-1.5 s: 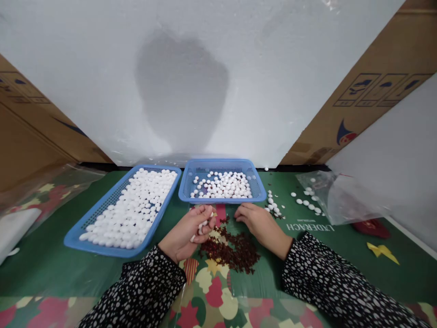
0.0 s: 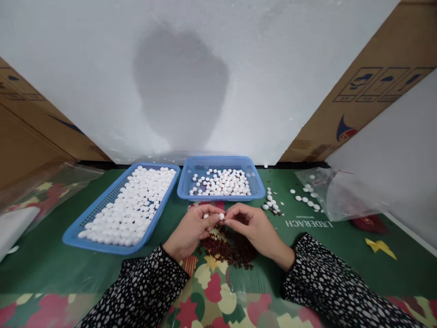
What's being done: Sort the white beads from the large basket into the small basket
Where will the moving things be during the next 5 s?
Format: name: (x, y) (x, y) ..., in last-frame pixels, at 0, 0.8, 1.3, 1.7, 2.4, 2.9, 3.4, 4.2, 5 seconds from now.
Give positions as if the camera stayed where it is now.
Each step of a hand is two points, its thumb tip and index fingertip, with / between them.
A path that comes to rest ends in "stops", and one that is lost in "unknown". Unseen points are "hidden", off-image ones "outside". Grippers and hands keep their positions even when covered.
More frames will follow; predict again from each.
white bead: (222, 216) (233, 211) hidden hidden hidden hidden hidden hidden hidden
left hand: (225, 213)/(224, 217) (220, 206)/(214, 212) (217, 206)/(215, 212) (223, 212)/(221, 214) (225, 214)/(218, 218) (227, 217)/(223, 220) (225, 215)/(220, 214) (225, 215)/(221, 214) (224, 219)/(223, 221)
right hand: (227, 220)/(227, 222) (233, 216)/(230, 212) (228, 225)/(222, 227) (231, 216)/(230, 219) (228, 218)/(224, 221) (230, 214)/(226, 217) (230, 219)/(227, 222) (229, 219)/(227, 223) (227, 219)/(231, 221)

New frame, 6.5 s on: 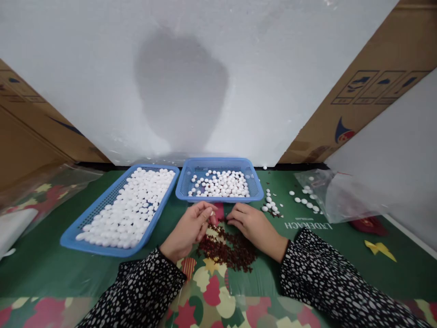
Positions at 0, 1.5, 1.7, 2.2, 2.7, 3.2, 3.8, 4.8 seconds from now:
white bead: hidden (219, 216) (221, 218) (230, 207) hidden hidden hidden hidden
white bead: hidden hidden hidden hidden (214, 214) (217, 214) (220, 215) (222, 220)
left hand: (216, 207)/(217, 212) (222, 216)/(218, 219) (223, 217)/(218, 223) (220, 209)/(215, 217) (220, 213)/(217, 214) (222, 213)/(219, 214) (223, 214)/(222, 215) (219, 215)/(212, 214)
right hand: (231, 220)/(228, 222) (222, 217)/(225, 222) (222, 219)/(225, 220) (234, 207)/(227, 206) (238, 220)/(232, 222) (233, 222)/(233, 226) (227, 219)/(225, 221) (223, 221)/(218, 218)

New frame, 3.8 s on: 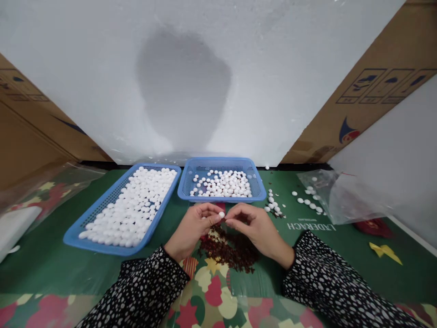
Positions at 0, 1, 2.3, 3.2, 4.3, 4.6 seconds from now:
white bead: hidden hidden (210, 208) (220, 217) hidden hidden
left hand: (225, 214)/(223, 215) (220, 215)/(214, 213) (214, 206)/(217, 210) (222, 215)/(219, 217) (222, 211)/(218, 211) (223, 216)/(218, 215)
right hand: (228, 219)/(227, 221) (224, 221)/(219, 217) (221, 223)/(217, 224) (227, 215)/(227, 220) (226, 221)/(222, 225) (228, 223)/(223, 227)

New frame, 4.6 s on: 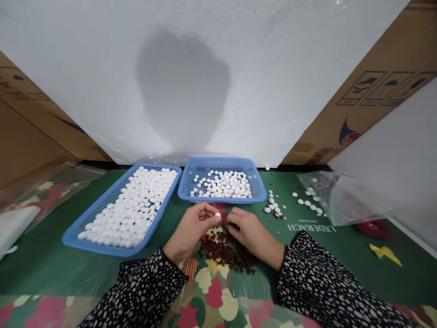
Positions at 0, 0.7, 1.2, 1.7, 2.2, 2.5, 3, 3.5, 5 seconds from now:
white bead: (218, 215) (223, 218) (223, 217) (221, 215) (226, 178) hidden hidden hidden hidden
white bead: hidden hidden hidden hidden hidden (208, 220) (216, 220) (223, 220) (220, 212)
left hand: (224, 217)/(219, 216) (227, 218)/(225, 220) (227, 216)/(225, 218) (224, 213)/(221, 215) (221, 221)/(218, 208) (216, 210)/(215, 212) (222, 220)/(222, 220) (227, 223)/(225, 217) (225, 214)/(224, 208)
right hand: (228, 224)/(224, 228) (229, 215)/(227, 221) (231, 215)/(229, 220) (229, 216)/(223, 219) (227, 182)/(220, 180) (230, 209)/(227, 211) (230, 234)/(228, 236) (233, 220)/(234, 223) (232, 214)/(229, 212)

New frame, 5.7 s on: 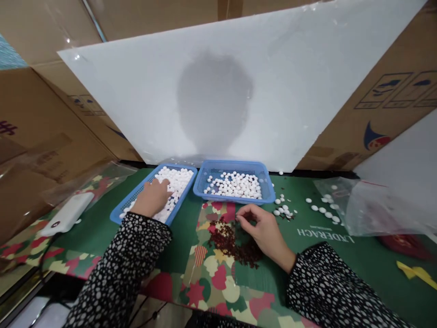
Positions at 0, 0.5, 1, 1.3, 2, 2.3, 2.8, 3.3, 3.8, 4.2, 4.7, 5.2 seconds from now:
handful of white beads: hidden (178, 187) (170, 180) (218, 213) (219, 208) (219, 209) (221, 209) (216, 208) stops
left hand: (174, 192)/(173, 186) (180, 191)/(181, 189) (183, 181)/(178, 187) (229, 196)/(224, 208) (234, 207)/(231, 212) (236, 209)/(229, 214) (234, 205)/(230, 214) (230, 205)/(230, 209) (231, 206)/(231, 211) stops
right hand: (241, 216)/(239, 219) (242, 214)/(238, 215) (241, 213)/(238, 214) (240, 211)/(241, 211) (237, 213)/(237, 215) (236, 213)/(237, 216) (236, 213)/(233, 212) (240, 218)/(235, 220) (242, 218)/(236, 219) (236, 225)/(233, 226) (236, 224)/(233, 223) (238, 211)/(237, 214)

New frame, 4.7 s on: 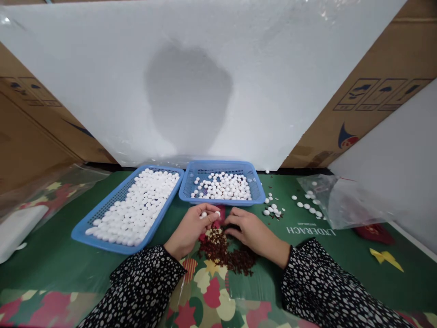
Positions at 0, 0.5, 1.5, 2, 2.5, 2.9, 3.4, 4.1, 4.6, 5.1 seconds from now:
handful of white beads: (203, 215) (205, 216) (208, 217) (203, 217) hidden hidden hidden hidden hidden (206, 226)
left hand: (222, 212)/(220, 213) (223, 214)/(221, 215) (226, 217)/(219, 219) (214, 205)/(212, 218) (225, 216)/(218, 218) (224, 212)/(218, 216) (225, 213)/(223, 217) (226, 216)/(221, 221) (224, 210)/(216, 214) (219, 212)/(220, 215)
right hand: (227, 229)/(224, 229) (230, 216)/(228, 220) (226, 217)/(220, 215) (228, 226)/(222, 230) (227, 216)/(225, 221) (227, 220)/(222, 217) (227, 218)/(226, 220) (225, 220)/(230, 224) (227, 215)/(220, 215) (235, 208)/(230, 209)

